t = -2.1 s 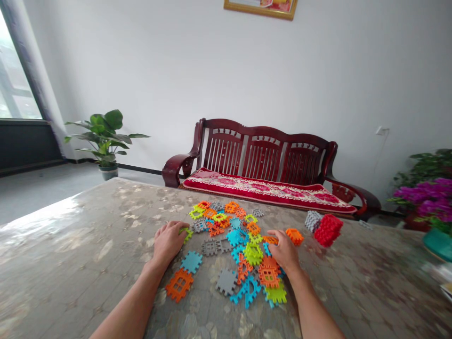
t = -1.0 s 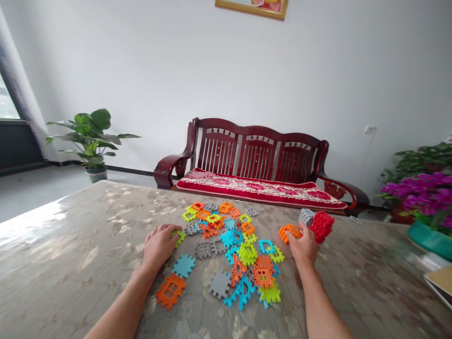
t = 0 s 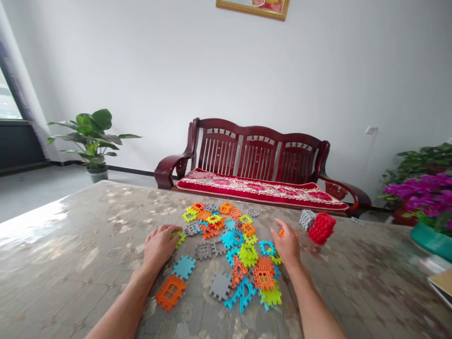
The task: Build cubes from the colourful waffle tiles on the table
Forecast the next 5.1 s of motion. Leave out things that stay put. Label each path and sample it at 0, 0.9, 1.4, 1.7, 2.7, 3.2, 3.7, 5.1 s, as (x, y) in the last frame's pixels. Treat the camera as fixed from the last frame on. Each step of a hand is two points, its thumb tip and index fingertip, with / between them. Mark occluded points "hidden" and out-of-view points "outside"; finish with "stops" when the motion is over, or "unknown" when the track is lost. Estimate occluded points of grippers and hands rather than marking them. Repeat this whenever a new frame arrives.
orange waffle frame tile: (249, 230) (263, 226) (293, 229) (300, 229) (289, 230) stops
right hand: (275, 229)/(275, 220) (261, 228)/(264, 223) (289, 228)/(295, 224) (297, 228)/(306, 223) (286, 234)/(296, 224) (260, 238)/(258, 237) stops

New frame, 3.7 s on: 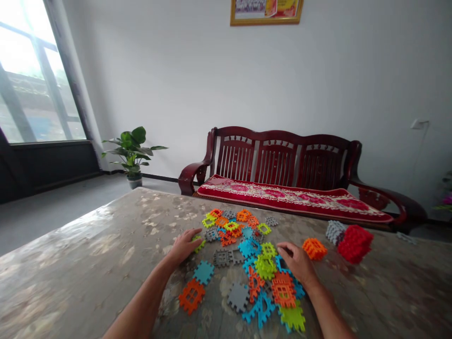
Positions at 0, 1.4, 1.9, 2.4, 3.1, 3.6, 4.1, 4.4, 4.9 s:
orange waffle frame tile: hidden hidden hidden (259, 228) (259, 228) (256, 225) (255, 226) (256, 221) (272, 241)
right hand: (279, 248)/(276, 248) (279, 248)/(275, 248) (283, 248)/(277, 246) (277, 246)/(276, 237) (276, 238)/(271, 235) (258, 231)/(251, 220) (258, 235)/(251, 227) (257, 224)/(252, 219) (279, 238)/(276, 229)

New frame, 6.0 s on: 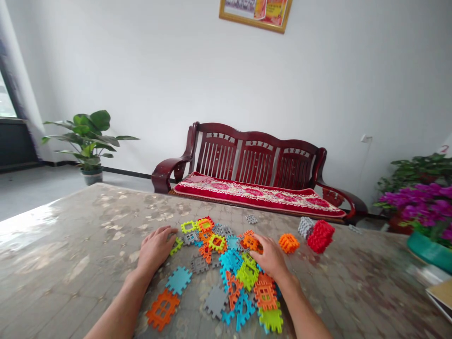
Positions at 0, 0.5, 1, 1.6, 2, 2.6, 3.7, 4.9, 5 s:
orange waffle frame tile: (251, 241) (254, 235) (291, 236) (289, 239) (290, 239) (290, 239) hidden hidden hidden
orange waffle frame tile: hidden hidden (261, 249) (261, 249) (261, 246) (266, 243) (291, 237) stops
right hand: (254, 251)/(252, 235) (259, 241)/(260, 228) (292, 240)/(299, 230) (288, 237)/(291, 227) (259, 253)/(256, 244) (265, 243)/(265, 236) (291, 237)/(298, 229) (203, 239)/(207, 234) (204, 238)/(207, 234)

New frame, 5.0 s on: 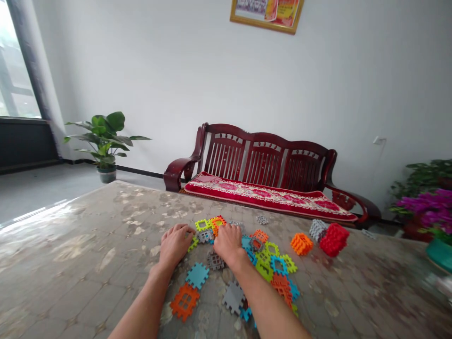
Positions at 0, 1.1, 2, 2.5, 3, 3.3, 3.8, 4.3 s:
orange waffle frame tile: (218, 231) (263, 240) (303, 239) stops
lime green waffle frame tile: (228, 241) (228, 241) (228, 241) (228, 241) (228, 241) (228, 241) (220, 239) (219, 237)
right hand: (218, 236)/(220, 232) (266, 246)/(265, 234) (301, 238)/(302, 231) (265, 249)/(262, 242) (263, 246)/(260, 243) (235, 249)/(232, 236) (228, 243)/(222, 231) (229, 245)/(225, 229)

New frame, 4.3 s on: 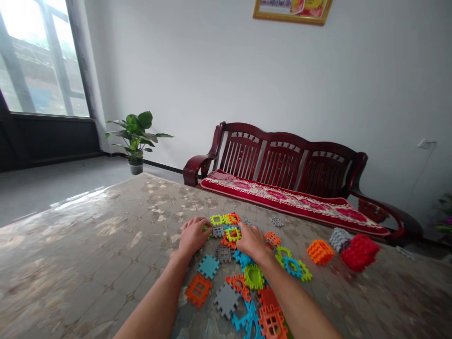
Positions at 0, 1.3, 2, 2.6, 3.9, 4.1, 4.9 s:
orange waffle frame tile: hidden hidden (249, 239) (249, 239) (250, 242) (251, 242) (289, 248)
right hand: (243, 242)/(239, 226) (325, 245)/(326, 231) (274, 253)/(265, 239) (263, 241)/(254, 239) (254, 252)/(248, 240) (254, 248)/(247, 239) (286, 251)/(285, 242)

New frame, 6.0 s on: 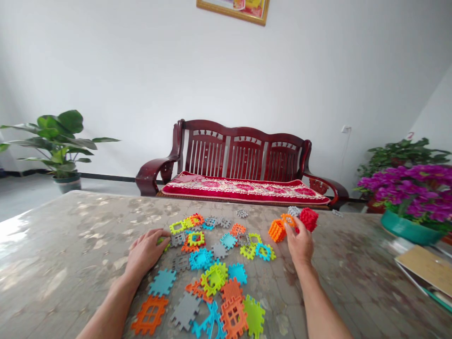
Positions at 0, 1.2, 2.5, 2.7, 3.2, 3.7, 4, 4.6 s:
orange waffle frame tile: (289, 220) (280, 225) stops
left hand: (168, 238)/(170, 236) (165, 235)/(168, 232) (149, 263)/(144, 250) (152, 262)/(145, 250) stops
right hand: (288, 223)/(293, 218) (254, 237)/(250, 232) (255, 258)/(261, 239) stops

